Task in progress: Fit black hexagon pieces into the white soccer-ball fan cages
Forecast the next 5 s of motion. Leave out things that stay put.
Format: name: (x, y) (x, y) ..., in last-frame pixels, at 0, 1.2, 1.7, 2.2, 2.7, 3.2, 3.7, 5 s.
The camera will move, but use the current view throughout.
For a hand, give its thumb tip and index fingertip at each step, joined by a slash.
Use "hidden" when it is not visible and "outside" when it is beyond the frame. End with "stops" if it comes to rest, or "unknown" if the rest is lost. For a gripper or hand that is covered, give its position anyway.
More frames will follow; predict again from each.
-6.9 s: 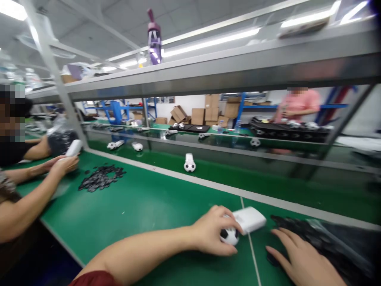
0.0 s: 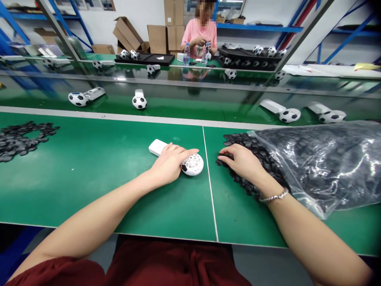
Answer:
white soccer-ball handheld fan: (180, 158) (184, 159) (184, 158) (184, 159) (184, 159) (186, 160) (187, 161) (195, 160)
black hexagon piece: (220, 162) (204, 173) (202, 173) (200, 173) (201, 172) (201, 175) (202, 176) (187, 172)
black hexagon piece: hidden hidden hidden hidden hidden hidden (219, 165) (204, 174)
left hand: (176, 162)/(196, 151) (203, 183)/(201, 152) (205, 178)/(200, 152) (203, 180)/(201, 154) (203, 177)/(202, 156) (205, 182)/(203, 159) (207, 187)/(204, 158) (193, 182)/(208, 165)
right hand: (220, 157)/(220, 156) (206, 172)/(204, 173) (205, 173)/(205, 175) (201, 174)/(200, 156) (202, 172)/(202, 158) (202, 176)/(202, 160) (217, 154)/(217, 152) (210, 173)/(205, 177)

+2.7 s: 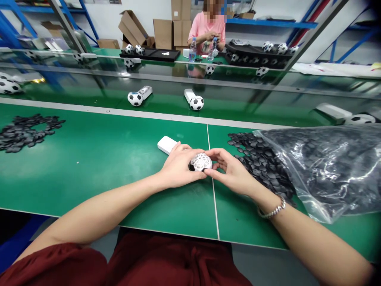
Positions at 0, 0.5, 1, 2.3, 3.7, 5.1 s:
white soccer-ball handheld fan: (188, 156) (189, 157) (190, 158) (198, 157) (201, 157) (205, 159)
black hexagon piece: (204, 170) (204, 173) (205, 174) (190, 170) (192, 170) hidden
black hexagon piece: hidden hidden (223, 163) (207, 171) (204, 173) (188, 167)
left hand: (206, 175)/(206, 154) (208, 180)/(207, 157) (209, 185)/(207, 156) (196, 180)/(211, 163) (205, 180)/(211, 166) (192, 174)/(206, 158)
right hand: (205, 170)/(206, 156) (205, 174)/(205, 157) (221, 152)/(221, 151) (214, 171)/(208, 174) (211, 160)/(221, 162) (213, 164)/(212, 160)

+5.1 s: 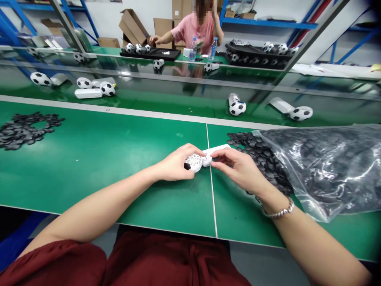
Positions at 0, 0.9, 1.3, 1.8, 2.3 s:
black hexagon piece: (215, 160) (209, 165) (206, 168) (200, 170) (200, 168)
left hand: (192, 173)/(205, 157) (199, 175)/(206, 158) (199, 176)/(206, 158) (201, 176)/(206, 158) (199, 173)/(204, 160)
right hand: (212, 163)/(211, 159) (212, 167)/(204, 164) (209, 170)/(207, 169) (204, 170)/(203, 172) (201, 168)/(205, 169)

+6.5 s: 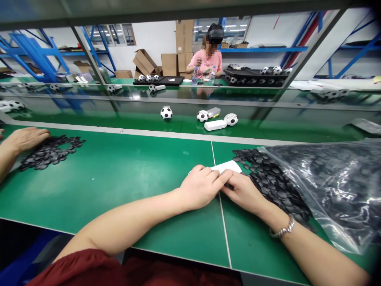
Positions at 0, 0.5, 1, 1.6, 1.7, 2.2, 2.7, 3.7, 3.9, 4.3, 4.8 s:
white soccer-ball handheld fan: (217, 174) (217, 174) (213, 175) (210, 176) (210, 176) (210, 176) (216, 179) (215, 177) (215, 172) (213, 170) (217, 161)
left hand: (221, 187)/(229, 172) (221, 186)/(230, 172) (219, 188)/(220, 179) (211, 169)/(210, 165) (212, 168)/(210, 165) (213, 166)/(209, 168) (222, 185)/(218, 180) (219, 181)/(215, 168) (218, 176)/(209, 162) (210, 166)/(205, 159) (197, 153)/(211, 156)
right hand: (219, 182)/(218, 186) (225, 175)/(223, 164) (220, 181)/(217, 166) (216, 183)/(217, 166) (216, 183)/(217, 166) (218, 182)/(217, 167) (219, 189)/(216, 172) (219, 184)/(219, 171) (220, 179)/(223, 166) (231, 172)/(227, 159) (220, 172)/(218, 168)

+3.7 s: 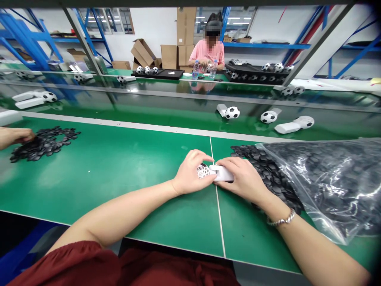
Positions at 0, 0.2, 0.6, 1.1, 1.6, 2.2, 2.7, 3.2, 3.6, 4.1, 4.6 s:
white soccer-ball handheld fan: (213, 172) (213, 167) (210, 164) (215, 156) (215, 160) (212, 162) (214, 160) stops
left hand: (216, 175)/(213, 162) (215, 171)/(208, 156) (208, 161)/(203, 154) (196, 147)/(209, 151) (208, 164)/(212, 156) (207, 163)/(202, 159) (209, 161)/(206, 164) (207, 164)/(204, 164) (206, 164)/(204, 165) (212, 167)/(203, 160) (220, 191)/(212, 155)
right hand: (216, 179)/(217, 166) (217, 174)/(221, 161) (228, 167)/(225, 154) (218, 166)/(216, 163) (221, 161)/(212, 169) (216, 166)/(211, 170) (216, 166)/(214, 170) (217, 168)/(213, 172) (215, 169)/(212, 171) (218, 164)/(212, 171) (220, 161)/(209, 166)

